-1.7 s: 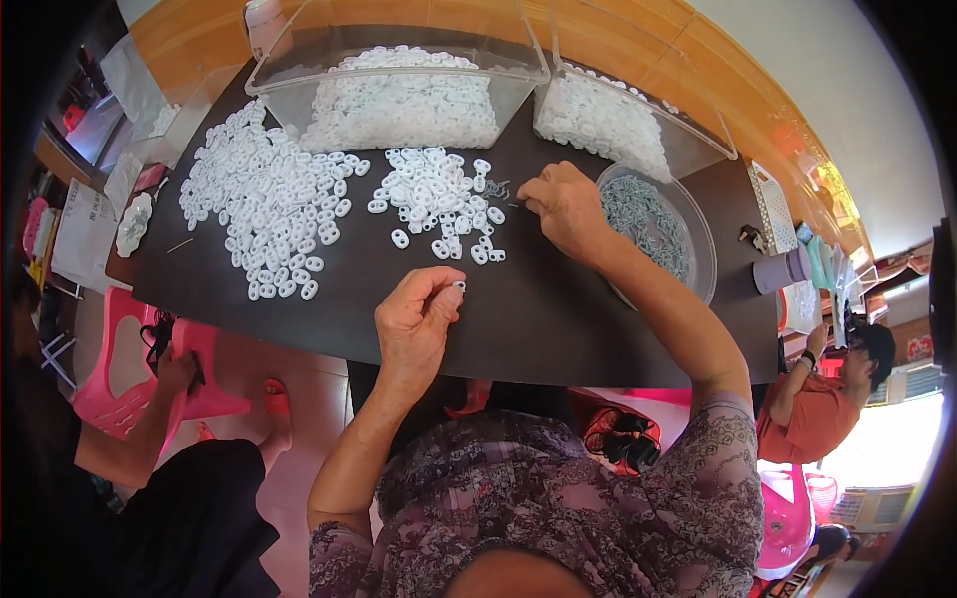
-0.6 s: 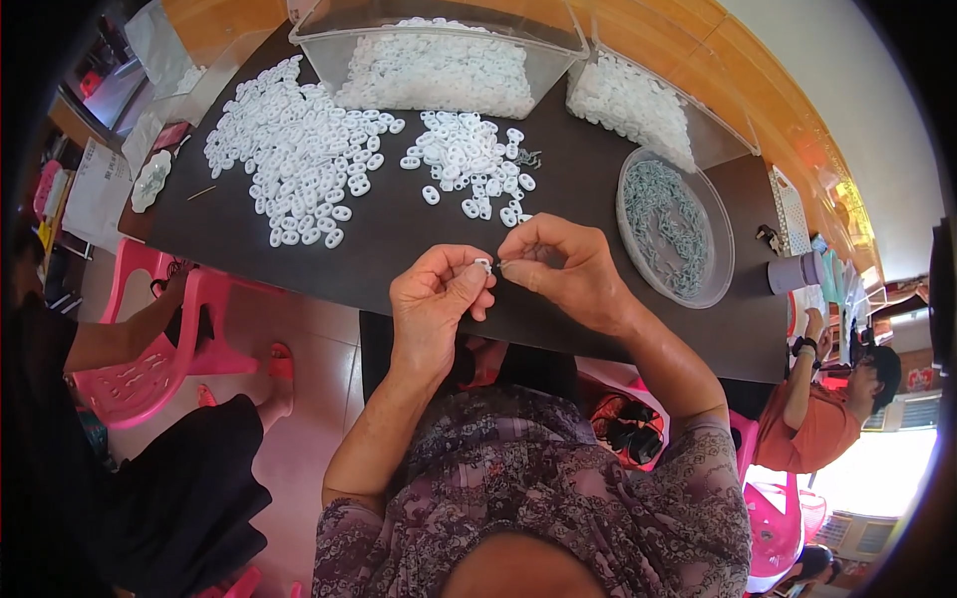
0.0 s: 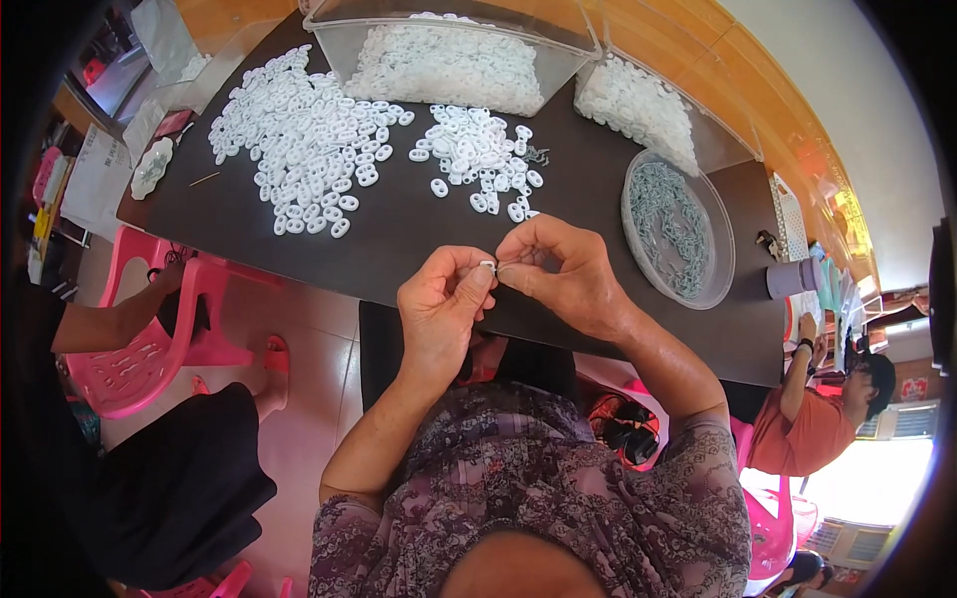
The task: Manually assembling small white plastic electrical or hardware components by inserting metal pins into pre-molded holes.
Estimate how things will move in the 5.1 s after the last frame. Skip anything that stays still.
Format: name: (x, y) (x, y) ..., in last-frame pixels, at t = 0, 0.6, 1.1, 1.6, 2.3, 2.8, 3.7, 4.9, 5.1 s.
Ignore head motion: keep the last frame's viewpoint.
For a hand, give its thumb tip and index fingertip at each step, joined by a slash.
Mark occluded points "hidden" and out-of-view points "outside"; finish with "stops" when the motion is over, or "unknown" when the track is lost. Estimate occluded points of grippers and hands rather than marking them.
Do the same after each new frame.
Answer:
small white plastic insert: (487, 266) (482, 272) (466, 256) (463, 257) hidden hidden (468, 265) (474, 270) (476, 269)
small metal pin: (496, 269) (488, 275) (478, 260) (476, 259) hidden hidden (479, 260) (480, 266) hidden
white oval two-hole cap: (516, 212) (516, 212) (516, 212) (516, 212) (501, 228) (501, 244) (497, 254) (485, 259) (482, 261)
left hand: (489, 267)/(493, 263) (482, 272)/(485, 272) (467, 256)/(471, 253) (462, 259)/(467, 245) unknown
right hand: (504, 274)/(507, 260) (495, 274)/(498, 265) (540, 232)/(538, 224) (540, 211)/(541, 204) (515, 237)/(511, 222) (505, 252)/(504, 236) (509, 251)/(496, 237) (498, 260)/(489, 244) (497, 263)/(488, 246)

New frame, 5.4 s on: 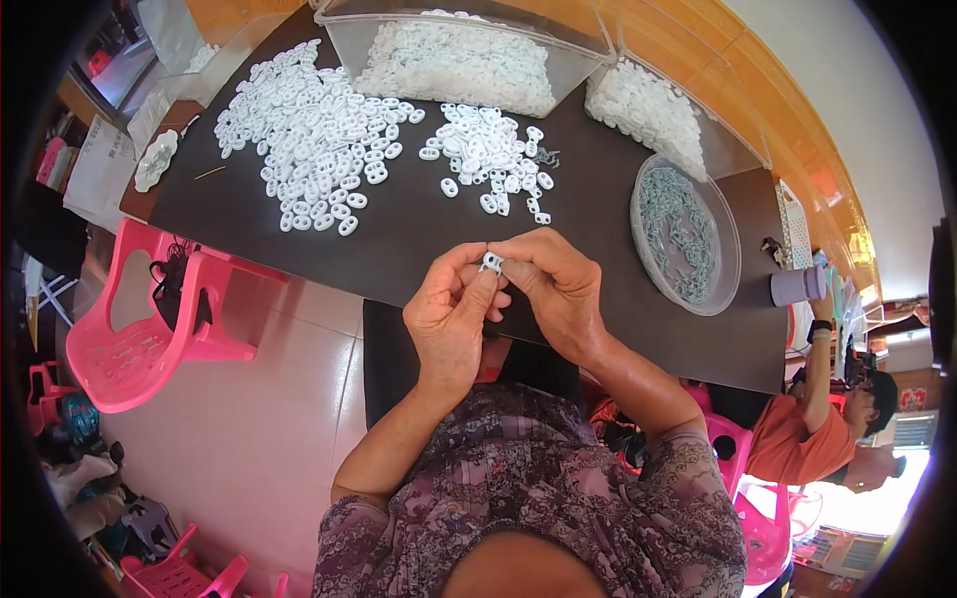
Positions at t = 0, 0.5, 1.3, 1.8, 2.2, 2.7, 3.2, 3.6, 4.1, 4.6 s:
small white plastic insert: (487, 269) (491, 272) (495, 286) (490, 288) (490, 294) (491, 305) (491, 308) (487, 306) (538, 213) (550, 12)
white oval two-hole cap: (492, 262) (491, 260) (494, 274) (488, 276) (487, 279) (490, 299) (491, 302) (486, 302) (538, 209) (550, 10)
left hand: (491, 272)/(486, 244) (481, 263)/(482, 241) (475, 282)/(480, 257) (466, 285)/(470, 266) (470, 288)/(473, 265) (477, 309)/(478, 283) (476, 310)/(477, 287) (475, 305)/(475, 288) (442, 234)/(446, 214) (485, 215)/(504, 204)
right hand: (512, 264)/(499, 250) (503, 275)/(499, 248) (498, 295)/(500, 258) (490, 298)/(495, 258) (482, 303)/(497, 264) (481, 312)/(497, 282) (481, 317)/(493, 286) (478, 311)/(490, 284) (554, 211)/(554, 207) outside

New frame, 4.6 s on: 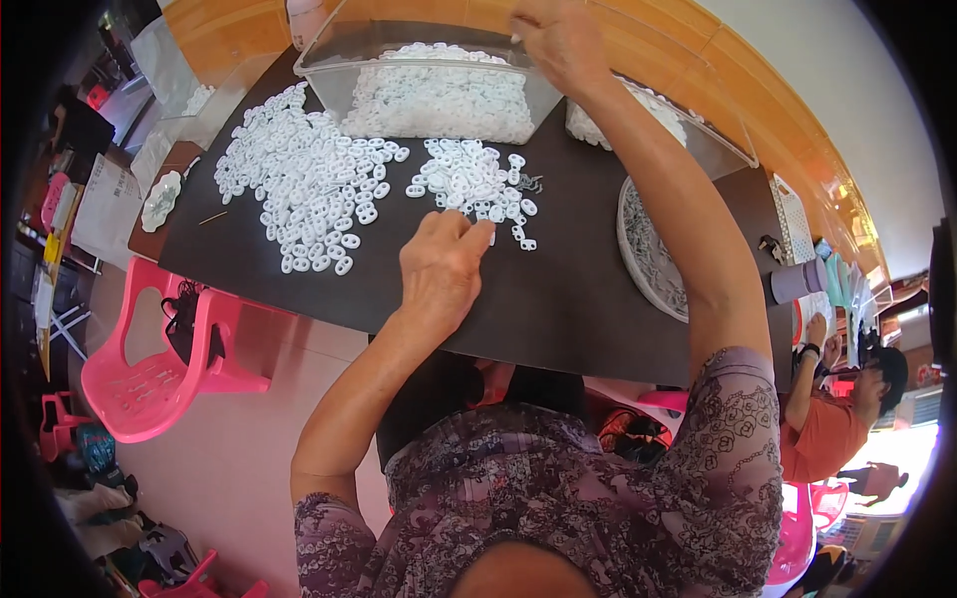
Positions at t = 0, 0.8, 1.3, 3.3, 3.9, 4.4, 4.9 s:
small white plastic insert: (528, 244) (514, 268) (505, 284) (475, 301) (470, 304) (466, 295) (457, 292)
small metal pin: hidden hidden hidden (488, 303) (477, 306) (477, 296) (471, 289)
left hand: (470, 247)/(486, 235) (516, 278)/(524, 271) (501, 288)/(498, 280) (475, 302)/(480, 297) (472, 306)/(474, 302) (466, 297)/(470, 294) (459, 292)/(461, 287)
right hand: (515, 21)/(523, 12) (556, 181)/(549, 171) (546, 181)/(549, 180) (501, 299)/(497, 299) (487, 304)/(486, 309) (494, 292)/(492, 291) (487, 239)/(480, 231)

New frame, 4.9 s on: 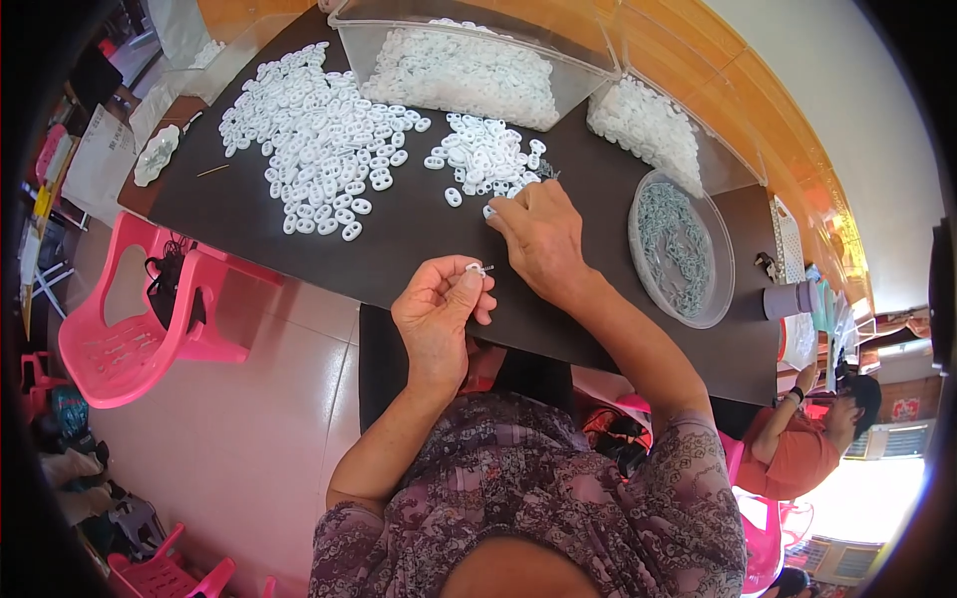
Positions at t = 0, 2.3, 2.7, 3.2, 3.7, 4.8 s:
small white plastic insert: (474, 269) hidden (471, 277) (472, 276) hidden (486, 285)
white oval two-hole cap: (490, 212) (486, 259) (483, 262) (477, 268) (482, 263) (484, 274)
right hand: (503, 220)/(498, 211) (498, 256)/(494, 246) (497, 261)/(492, 246) (495, 269)/(485, 257) (496, 276)/(487, 254) (494, 291)/(490, 257)

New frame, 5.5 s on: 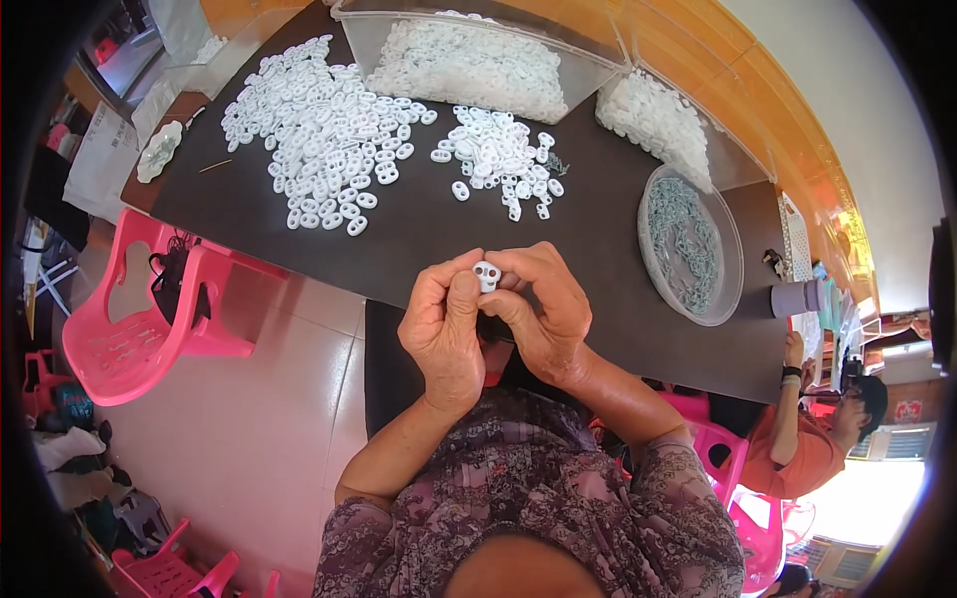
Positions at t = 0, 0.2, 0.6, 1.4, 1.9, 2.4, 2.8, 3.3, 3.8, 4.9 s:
small white plastic insert: (487, 286) (489, 289) (489, 294) (489, 290) (549, 218) (576, 27) hidden hidden hidden hidden
white oval two-hole cap: (487, 272) (489, 277) (487, 287) (489, 285) (549, 216) (577, 25) hidden hidden hidden hidden
small white plastic insert: hidden hidden hidden hidden hidden hidden hidden hidden (515, 220) (505, 243)
left hand: (464, 277)/(476, 261) (463, 285)/(475, 263) (465, 295)/(476, 274) (468, 290)/(481, 272) (480, 256)/(489, 241) (504, 224)/(515, 213) (493, 215)/(496, 205) (490, 207)/(485, 209) (510, 219)/(509, 229) (506, 244)/(506, 244)
right hand: (490, 290)/(497, 255) (490, 289)/(498, 262) (484, 296)/(496, 272) (483, 297)/(498, 271) (566, 224)/(565, 215) (588, 3)/outside (607, 66)/(606, 55) (586, 180)/(587, 172) (529, 224)/(528, 221) (569, 166)/(570, 166)

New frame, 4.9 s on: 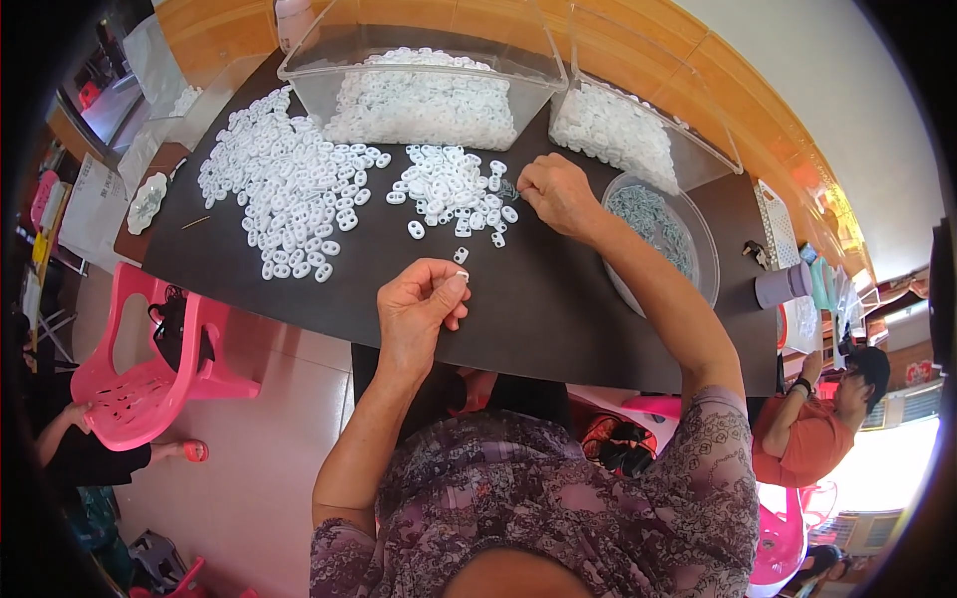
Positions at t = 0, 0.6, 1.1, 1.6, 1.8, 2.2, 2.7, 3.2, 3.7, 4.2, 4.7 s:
small white plastic insert: (462, 275) (453, 270) (455, 290) (449, 293) (446, 295) (443, 296) (442, 300) (435, 294) (437, 295) (422, 297) (423, 298)
small metal pin: hidden (516, 214) (467, 295) (460, 298) (458, 299) (454, 299) (449, 301) (446, 294) (449, 295) (432, 295) (433, 295)
white oval two-hole cap: (416, 229) (416, 229) (416, 229) (416, 229) (416, 229) (416, 229) (416, 229) (416, 229) (416, 229) (413, 230) (415, 250)
right hand: (527, 190)/(528, 189) (520, 219)/(523, 208) (477, 295)/(478, 281) (472, 297)/(473, 283) (469, 299)/(471, 284) (464, 301)/(466, 286) (457, 305)/(458, 290) (456, 295)/(454, 284) (464, 287)/(460, 277) (429, 227)/(429, 221) (434, 249)/(423, 242)

